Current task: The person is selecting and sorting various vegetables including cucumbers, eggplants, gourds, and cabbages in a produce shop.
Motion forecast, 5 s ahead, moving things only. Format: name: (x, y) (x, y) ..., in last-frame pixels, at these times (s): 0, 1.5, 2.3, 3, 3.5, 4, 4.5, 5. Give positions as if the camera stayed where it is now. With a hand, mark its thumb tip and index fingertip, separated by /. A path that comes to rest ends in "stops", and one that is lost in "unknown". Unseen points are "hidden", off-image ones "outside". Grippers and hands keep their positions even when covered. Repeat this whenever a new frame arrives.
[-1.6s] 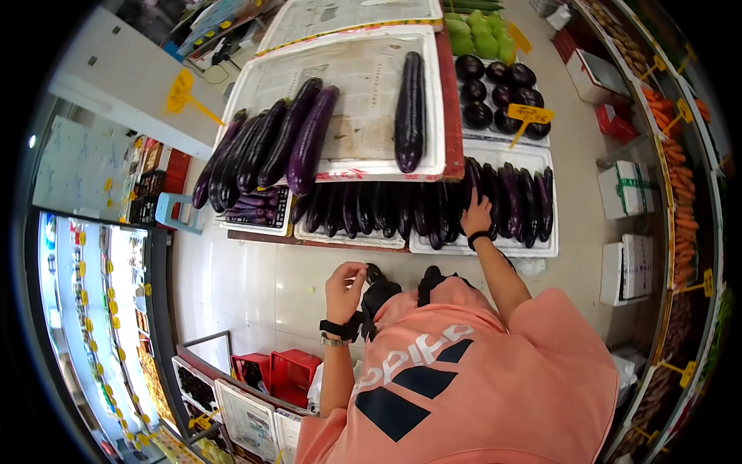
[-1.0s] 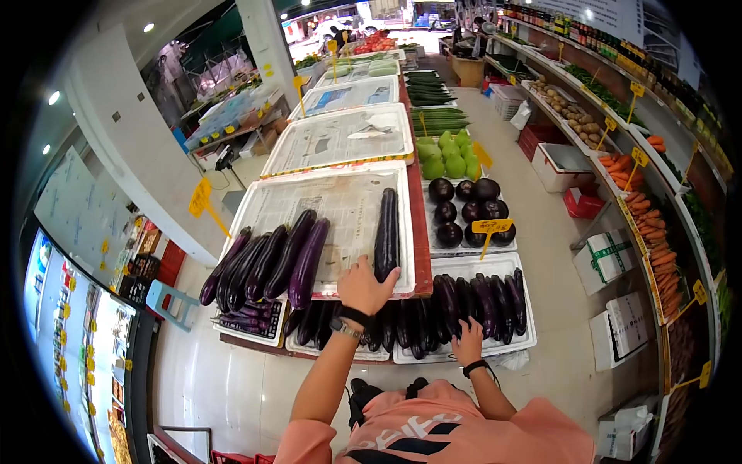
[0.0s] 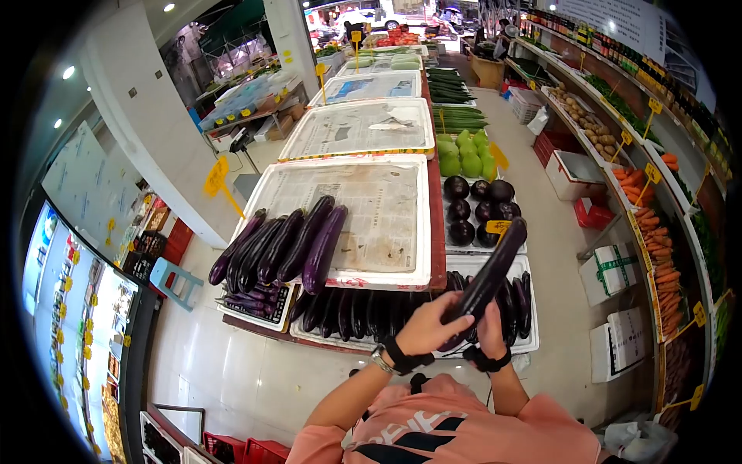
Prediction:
long bright purple eggplant: (325, 248) (325, 248) (340, 252) (480, 372) (478, 340) (430, 303) (421, 317) (421, 317)
left hand: (468, 319)/(461, 299) (312, 304)/(297, 298) (326, 282)/(339, 287) (457, 379)/(458, 365) (436, 341)/(444, 350) (416, 317)/(421, 322) (411, 333)/(408, 331) (312, 277)/(303, 256)
right hand: (494, 302)/(478, 281) (436, 327)/(440, 304) (479, 348)/(482, 337) (492, 356)/(494, 350) (490, 443)/(485, 444) (501, 419)/(497, 421) (496, 426)/(493, 428) (493, 387)/(492, 387)

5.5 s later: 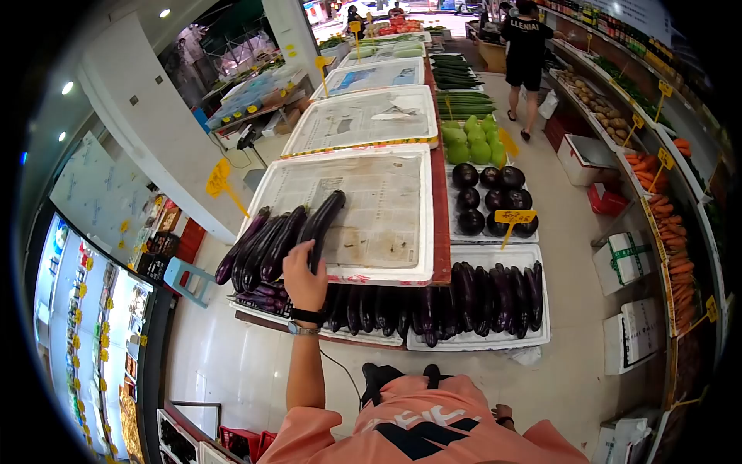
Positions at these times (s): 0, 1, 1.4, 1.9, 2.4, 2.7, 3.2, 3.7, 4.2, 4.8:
long curved dark eggplant: (319, 226) (327, 227) (333, 246) (416, 323) (463, 349) (429, 311) (405, 300) hidden hidden hidden
long purple eggplant with green stem: (284, 242) (284, 242) (284, 242) (284, 242) (284, 242) (284, 242) (284, 242) (284, 242) (289, 245) (309, 239)
left hand: (319, 262)/(309, 243) (329, 257)/(307, 242) (328, 271)/(330, 267) (407, 368)/(410, 334) (456, 360)/(459, 339) (434, 322)/(433, 313) (419, 311)/(406, 296) (354, 305)/(352, 292) (286, 276)/(267, 262) (313, 261)/(290, 252)
right hand: (498, 405)/(496, 404) (498, 392)/(497, 392) (494, 395)/(493, 396) (496, 391)/(495, 393) (496, 397)/(495, 398) (498, 419)/(495, 418) (500, 418)/(496, 420) (502, 398)/(502, 398) (501, 373)/(500, 373) (499, 397)/(497, 398)

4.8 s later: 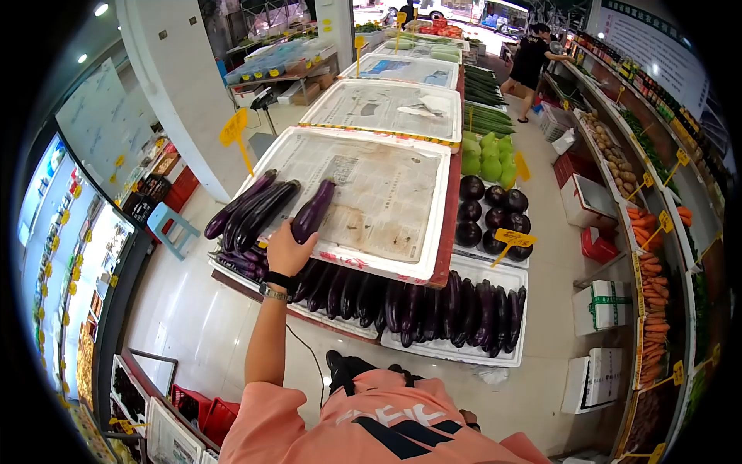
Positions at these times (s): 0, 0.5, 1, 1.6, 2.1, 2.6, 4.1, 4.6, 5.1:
long purple eggplant with green stem: (312, 212) (312, 240) (329, 333) (375, 289) hidden hidden hidden hidden hidden
long dark eggplant: (265, 213) (265, 213) (265, 213) (265, 213) (265, 213) (267, 215) (288, 204) (287, 214) (344, 327)
left hand: (315, 235)/(292, 221) (272, 278)/(287, 269) (305, 348)/(314, 344) (381, 298)/(366, 292) (257, 266)/(269, 261) (235, 226)/(254, 231) (292, 225)/(284, 209) (277, 240)/(270, 233) (327, 359)/(323, 337)
right hand: (460, 410)/(457, 410) (464, 399)/(464, 398) (464, 390)/(464, 389) (465, 420)/(465, 420) (466, 410)/(466, 411) (459, 391)/(457, 391) (459, 379)/(455, 381) (450, 386)/(445, 388) (456, 392)/(453, 393)

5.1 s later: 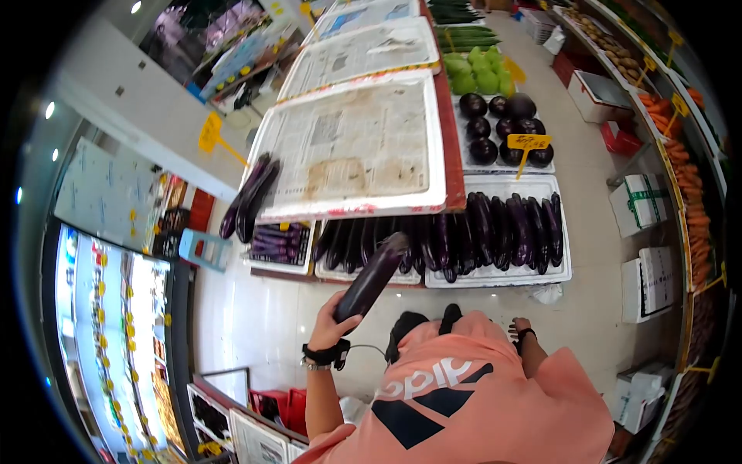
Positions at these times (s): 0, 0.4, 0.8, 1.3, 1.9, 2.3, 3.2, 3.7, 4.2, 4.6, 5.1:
long dark eggplant: (371, 278) (378, 266) (381, 241) (382, 243) hidden hidden hidden hidden hidden hidden hidden
long dark eggplant: (254, 201) (254, 201) (254, 201) (254, 201) (256, 204) (256, 203) (317, 294) (346, 239) (333, 246) stops
left hand: (361, 316)/(353, 294) (378, 280)/(379, 281) (392, 236)/(385, 239) (383, 251)/(373, 241) (235, 232)/(265, 225) (240, 220)/(258, 221) (288, 295)/(307, 299) (338, 240)/(356, 240) (314, 253)/(326, 257) (222, 227)/(246, 225) (244, 219)/(256, 224)
right hand: (513, 320)/(511, 321) (514, 320)/(514, 321) (518, 351)/(517, 352) (481, 396)/(480, 399) (481, 342)/(482, 342) (480, 336)/(481, 336) (469, 351)/(468, 351) (476, 348)/(475, 349) (471, 382)/(474, 384) (470, 336)/(470, 336) (466, 352)/(468, 351)

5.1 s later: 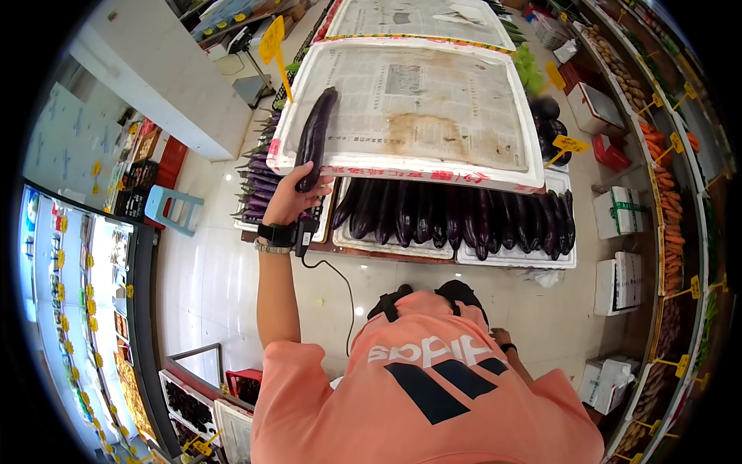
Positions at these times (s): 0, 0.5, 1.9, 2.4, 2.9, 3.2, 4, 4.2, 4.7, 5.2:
long slender purple eggplant: (313, 139) (319, 172) (382, 208) (372, 207) hidden hidden hidden hidden hidden hidden
left hand: (307, 164)/(321, 173) (318, 255)/(335, 227) (389, 215)/(383, 213) (386, 236)/(377, 228) (410, 251)/(412, 248) (413, 255)/(417, 248) (290, 422)/(289, 417) (283, 422)/(282, 417) (191, 359)/(192, 354) (187, 384)/(188, 381)
right hand: (492, 328)/(491, 328) (487, 340)/(486, 338) (494, 359)/(490, 362) (501, 340)/(496, 342) (479, 284)/(476, 277) (427, 326)/(420, 317) (322, 425)/(321, 422) (288, 400)/(287, 398) (193, 303)/(197, 305) (165, 340)/(168, 342)

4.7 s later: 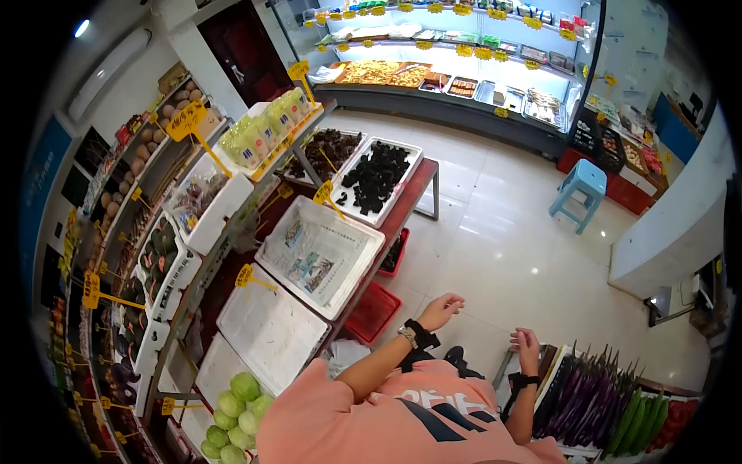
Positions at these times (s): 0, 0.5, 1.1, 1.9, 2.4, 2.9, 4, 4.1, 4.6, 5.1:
plastic pack of baby cabbages: (288, 113) (288, 113) (288, 113) (282, 121) (289, 111) (348, 251) (359, 247) stops
plastic pack of baby cabbages: (249, 140) (249, 140) (249, 140) (249, 140) (249, 140) (249, 140) (249, 140) (249, 140) (251, 149) (265, 130)
left hand: (457, 304)/(461, 302) (415, 243)/(418, 243) (364, 248)/(365, 246) (376, 255)/(377, 257) (358, 255)/(361, 256) (365, 281)/(367, 281) (349, 246)/(337, 250) (350, 249)/(340, 252) (349, 255)/(338, 261) (341, 265)/(331, 274)
right hand: (520, 333)/(515, 330) (480, 239)/(476, 239) (308, 106)/(300, 97) (292, 109)/(276, 104) (299, 99)/(288, 89) (352, 241)/(342, 235) (278, 124)/(269, 118) (266, 118)/(255, 109) (264, 137)/(247, 133) (281, 129)/(271, 117)

